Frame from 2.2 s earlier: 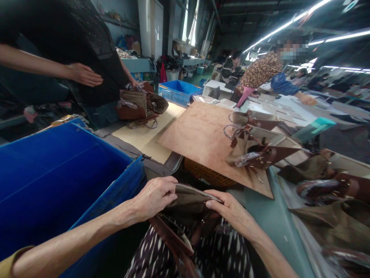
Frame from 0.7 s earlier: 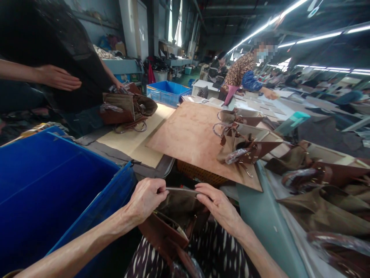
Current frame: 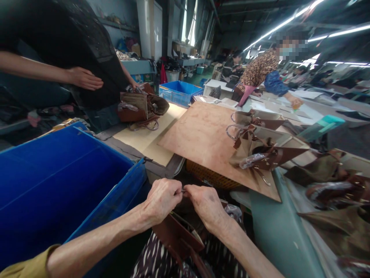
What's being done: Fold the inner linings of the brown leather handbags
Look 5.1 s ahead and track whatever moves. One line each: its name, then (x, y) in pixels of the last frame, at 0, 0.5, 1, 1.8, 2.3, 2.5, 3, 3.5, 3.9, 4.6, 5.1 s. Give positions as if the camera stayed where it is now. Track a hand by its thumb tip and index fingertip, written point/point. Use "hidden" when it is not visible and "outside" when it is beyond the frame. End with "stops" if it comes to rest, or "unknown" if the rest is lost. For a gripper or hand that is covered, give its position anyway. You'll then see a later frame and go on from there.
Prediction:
brown leather handbag with olive lining: (184, 230) (177, 226) (175, 229) (176, 231) (174, 230) (174, 234) (191, 236) (178, 241) (178, 240) (183, 247) (186, 252)
left hand: (178, 194)/(175, 199) (151, 203)/(169, 200) (162, 198)/(167, 202) (166, 194)/(166, 202) (167, 194)/(164, 202) (169, 198)/(169, 204) (170, 200)/(177, 195) (188, 205)/(189, 203) (163, 222)/(170, 205) (169, 218)/(181, 211) (171, 223)/(176, 221)
right hand: (188, 193)/(187, 198) (185, 192)/(186, 198) (184, 193)/(180, 194) (178, 195)/(182, 197) (177, 193)/(181, 197) (175, 197)/(172, 199) (186, 193)/(187, 201) (189, 204)/(189, 202) (191, 200)/(188, 203) (191, 206)/(190, 211) (188, 207)/(186, 213)

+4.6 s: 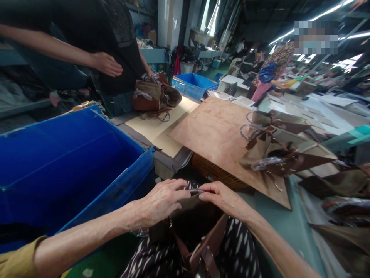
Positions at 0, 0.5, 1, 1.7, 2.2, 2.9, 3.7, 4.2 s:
left hand: (179, 204)/(191, 200) (180, 210)/(185, 209) (178, 209)/(176, 211) (181, 205)/(177, 211) (177, 201)/(175, 205) (179, 202)/(180, 199) (180, 203)/(184, 203) (182, 204)/(184, 206)
right hand: (201, 197)/(199, 202) (198, 197)/(196, 203) (198, 197)/(200, 206) (201, 198)/(205, 207) (202, 196)/(207, 206) (205, 197)/(210, 206) (207, 196)/(208, 205) (197, 198)/(200, 204)

